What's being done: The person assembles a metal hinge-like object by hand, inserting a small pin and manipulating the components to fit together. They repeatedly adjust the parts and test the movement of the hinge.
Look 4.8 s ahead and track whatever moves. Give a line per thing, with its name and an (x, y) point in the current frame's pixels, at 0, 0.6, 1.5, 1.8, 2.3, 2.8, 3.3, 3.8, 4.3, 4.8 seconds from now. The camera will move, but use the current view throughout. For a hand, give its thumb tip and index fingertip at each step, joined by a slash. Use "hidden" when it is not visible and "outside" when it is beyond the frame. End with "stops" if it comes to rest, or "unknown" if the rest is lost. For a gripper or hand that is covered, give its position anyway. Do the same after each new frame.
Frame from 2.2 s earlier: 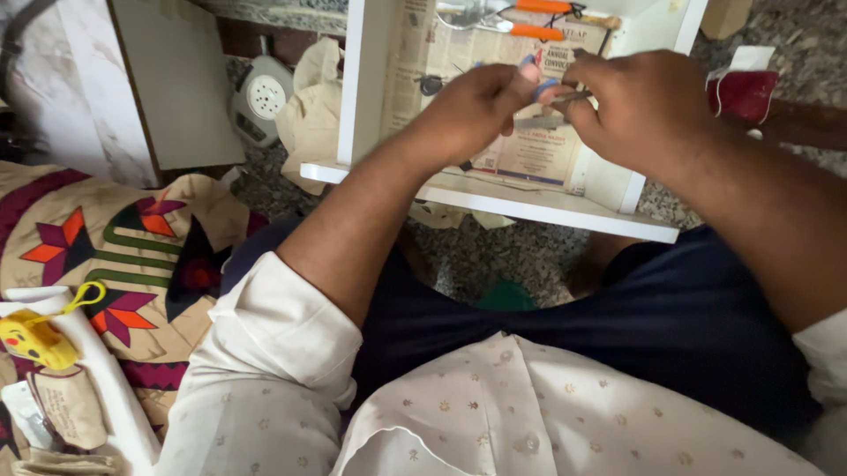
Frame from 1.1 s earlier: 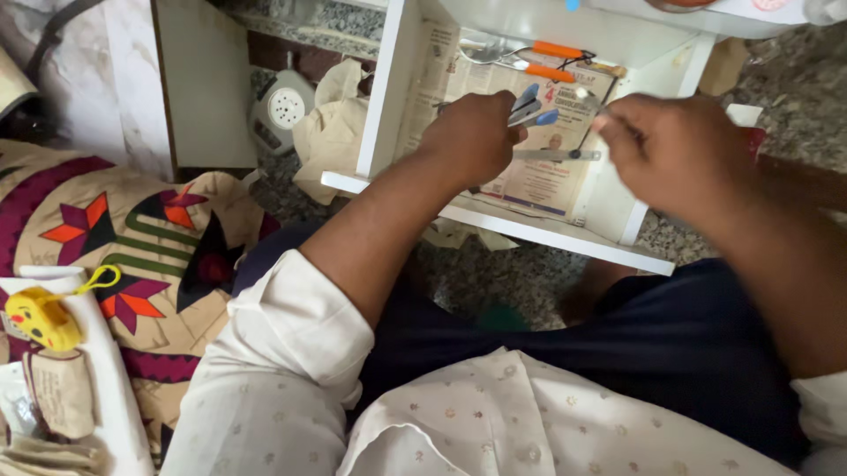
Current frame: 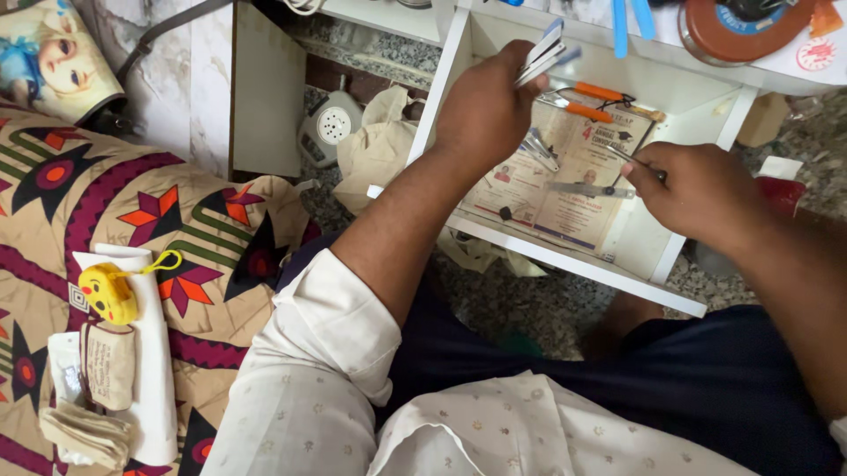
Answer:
small metal stapler with blue tips: (544, 57) (573, 90) (568, 85) (614, 136) (647, 157) (648, 156) (738, 103) (824, 106) hidden hidden
thin dark metal screwdriver-like tool: (638, 163) (634, 163) (643, 154) (648, 171) (654, 174) (644, 177) hidden hidden hidden hidden
left hand: (545, 77)/(536, 49) (549, 100)/(569, 66) (550, 103)/(554, 70) (577, 157)/(589, 122) (594, 180)/(608, 146) (597, 177)/(603, 145) (582, 137)/(583, 77) (581, 138)/(575, 85) (579, 141)/(573, 88) (570, 129)/(560, 97)
right hand: (626, 172)/(636, 171) (613, 163)/(626, 176) (631, 161)/(630, 160) (635, 147)/(638, 156) (606, 200)/(629, 138) (619, 183)/(632, 142) (716, 124)/(760, 106) (805, 117)/(844, 98) unknown

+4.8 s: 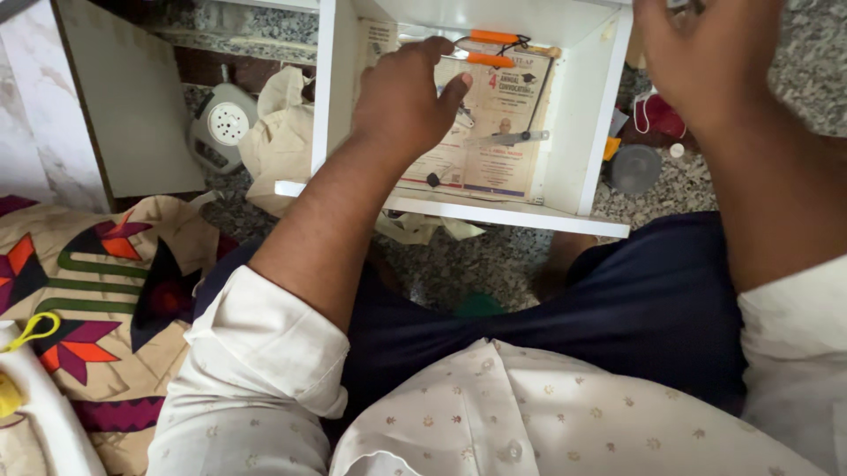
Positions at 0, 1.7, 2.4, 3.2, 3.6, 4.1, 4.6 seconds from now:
small metal stapler with blue tips: (464, 119) hidden (518, 108) (544, 80) (545, 91) (521, 59) (536, 74)
right hand: (654, 6)/(670, 5) (466, 117)/(486, 119) (542, 129)/(523, 126) (535, 96)/(556, 65) (543, 105)/(565, 74) (605, 88)/(621, 61) (640, 116)/(656, 82)

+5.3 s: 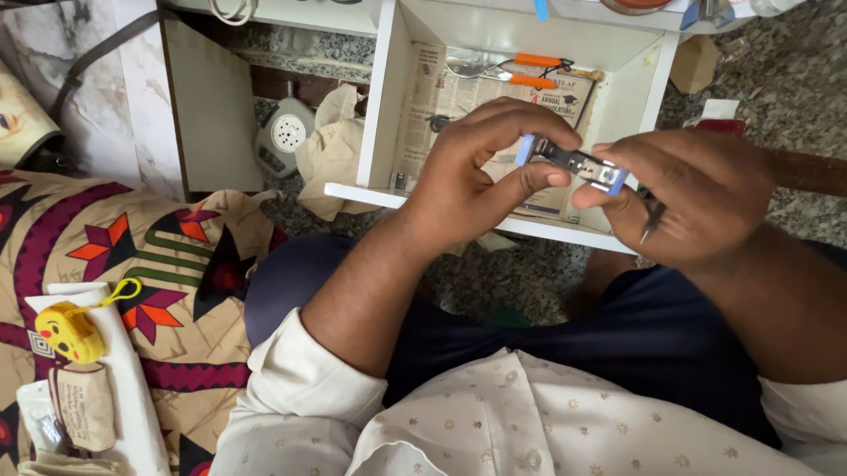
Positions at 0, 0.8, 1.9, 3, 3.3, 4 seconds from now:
small metal stapler with blue tips: (573, 163) (577, 169) (564, 153) (582, 159) (581, 151) (555, 190)
left hand: (566, 180)/(570, 143) (572, 172)/(574, 149) (569, 166)/(566, 152) (584, 176)/(569, 146) (576, 163)/(561, 150) (556, 128)/(615, 181)
right hand: (570, 197)/(607, 148) (576, 186)/(603, 140) (574, 163)/(590, 124) (592, 156)/(596, 136) (608, 143)/(609, 133) (618, 136)/(583, 124)

